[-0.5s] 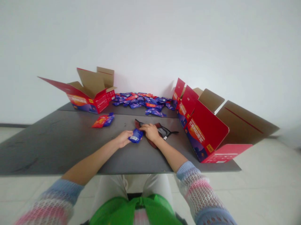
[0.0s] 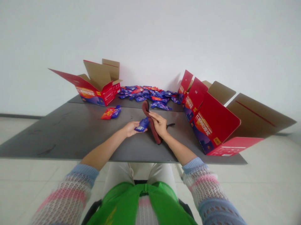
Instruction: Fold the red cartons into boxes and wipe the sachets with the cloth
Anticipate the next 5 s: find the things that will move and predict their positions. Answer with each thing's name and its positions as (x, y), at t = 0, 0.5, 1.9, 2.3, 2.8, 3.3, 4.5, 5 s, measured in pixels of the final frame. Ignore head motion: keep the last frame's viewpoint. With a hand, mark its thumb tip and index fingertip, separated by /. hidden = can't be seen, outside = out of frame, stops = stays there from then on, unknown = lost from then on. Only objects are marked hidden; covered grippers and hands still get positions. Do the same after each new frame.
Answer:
brown cloth with black trim: (153, 126) (149, 131) (154, 128) (154, 127) (154, 127) (161, 124) (155, 127) (155, 124)
blue and orange sachet: (142, 125) (142, 127) (131, 119) (118, 111) (117, 111) (113, 113) stops
blue and orange sachet: (163, 107) (163, 107) (163, 107) (163, 107) (163, 107) (163, 107) (141, 117) (144, 124)
left hand: (141, 125)/(145, 123) (142, 125)/(145, 125) (126, 122)/(129, 120) (114, 113)/(113, 106) (122, 111)/(121, 111) (155, 106)/(161, 104) (139, 126)/(139, 125) (143, 124)/(144, 119)
right hand: (153, 117)/(147, 114) (141, 130)/(136, 123) (147, 125)/(144, 121) (147, 125)/(144, 121) (149, 124)/(144, 121) (155, 120)/(151, 119) (145, 127)/(141, 119) (151, 122)/(147, 117)

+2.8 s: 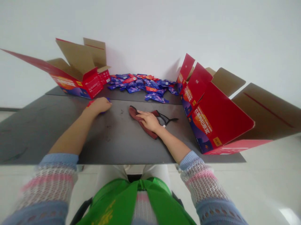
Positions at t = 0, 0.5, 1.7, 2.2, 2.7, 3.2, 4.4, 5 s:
brown cloth with black trim: (147, 122) (155, 119) (148, 124) (149, 120) (147, 121) (145, 124) (148, 118) (149, 124)
blue and orange sachet: (104, 105) (99, 108) stops
blue and orange sachet: (160, 99) (160, 99) (131, 112) (136, 119) (135, 126) (137, 119) (137, 125) (138, 118)
left hand: (110, 105)/(109, 105) (150, 98)/(156, 96) (129, 122)/(130, 121) (135, 120)/(137, 113) (132, 132)/(137, 111) (134, 131)/(138, 112) (134, 133)/(137, 112) (135, 133)/(135, 111)
right hand: (141, 119)/(136, 117) (149, 115)/(144, 114) (136, 124)/(132, 115) (144, 118)/(139, 112) (140, 120)/(136, 117) (145, 126)/(137, 129) (142, 119)/(134, 117) (146, 126)/(135, 129)

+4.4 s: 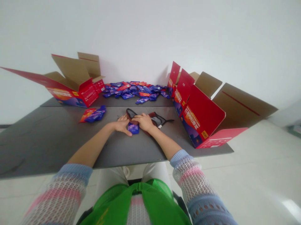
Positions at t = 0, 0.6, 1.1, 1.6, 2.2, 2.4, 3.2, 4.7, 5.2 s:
brown cloth with black trim: (143, 121) (145, 126) (143, 122) (145, 120) (146, 117) (146, 122) (141, 122) (141, 123) (151, 117)
blue and orange sachet: (134, 128) (134, 121) (134, 128) (134, 124) (133, 119) (132, 115) (134, 121) hidden (134, 123)
right hand: (138, 122)/(131, 121) (142, 128)/(132, 132) (138, 124)/(130, 124) (143, 121)/(134, 123) (140, 120)/(138, 110) (140, 114)/(140, 107) (131, 126)/(128, 119) (134, 130)/(128, 126) (141, 120)/(139, 115)

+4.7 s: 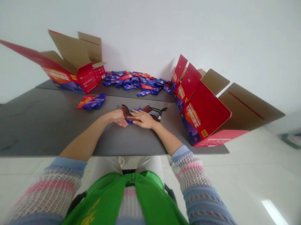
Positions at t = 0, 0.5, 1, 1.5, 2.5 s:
brown cloth with black trim: (140, 116) (151, 112) (141, 117) (151, 113) (142, 115)
right hand: (133, 122)/(127, 117) (141, 113)/(139, 108) (134, 126)/(127, 121) (137, 116)/(137, 109) (132, 121)/(129, 112)

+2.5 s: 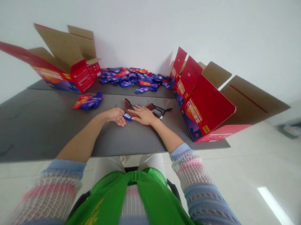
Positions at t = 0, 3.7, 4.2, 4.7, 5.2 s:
brown cloth with black trim: (142, 112) (152, 115) (141, 115) (147, 115) (142, 116)
blue and orange sachet: (129, 116) (132, 115) (132, 108) (129, 104) (141, 108)
left hand: (127, 115)/(127, 117) (129, 114)/(127, 119) (129, 113)/(127, 114) (128, 110)/(126, 111) (133, 115)/(134, 116)
right hand: (132, 119)/(128, 110) (140, 113)/(139, 108) (131, 121)/(125, 115) (141, 111)/(133, 107) (135, 112)/(129, 106)

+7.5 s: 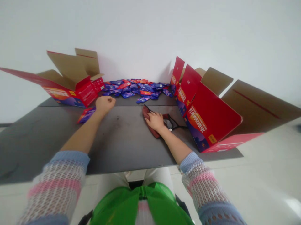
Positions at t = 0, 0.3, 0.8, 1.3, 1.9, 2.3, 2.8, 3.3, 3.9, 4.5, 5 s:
brown cloth with black trim: (155, 122) (154, 122) (155, 122) (154, 120) (140, 126) (143, 123) (139, 127) (144, 120) (143, 126) (143, 129) (145, 125)
blue and orange sachet: (143, 99) (143, 99) (144, 101) (133, 127) (133, 124) (133, 128) (134, 127) (132, 127) (131, 129) (133, 123) (131, 127)
left hand: (114, 99)/(114, 101) (138, 98)/(136, 99) (141, 101)/(142, 102) (125, 120)/(132, 125) (128, 139)/(136, 135) (121, 136)/(133, 130) (127, 137)/(131, 134) stops
right hand: (146, 119)/(147, 114) (145, 119)/(147, 115) (146, 119)/(147, 115) (146, 113)/(147, 111) (133, 130)/(128, 121) (133, 127)/(131, 120) (135, 131)/(127, 130) (137, 124)/(132, 120) (133, 128)/(130, 123) (134, 134)/(132, 129) (136, 131)/(132, 126)

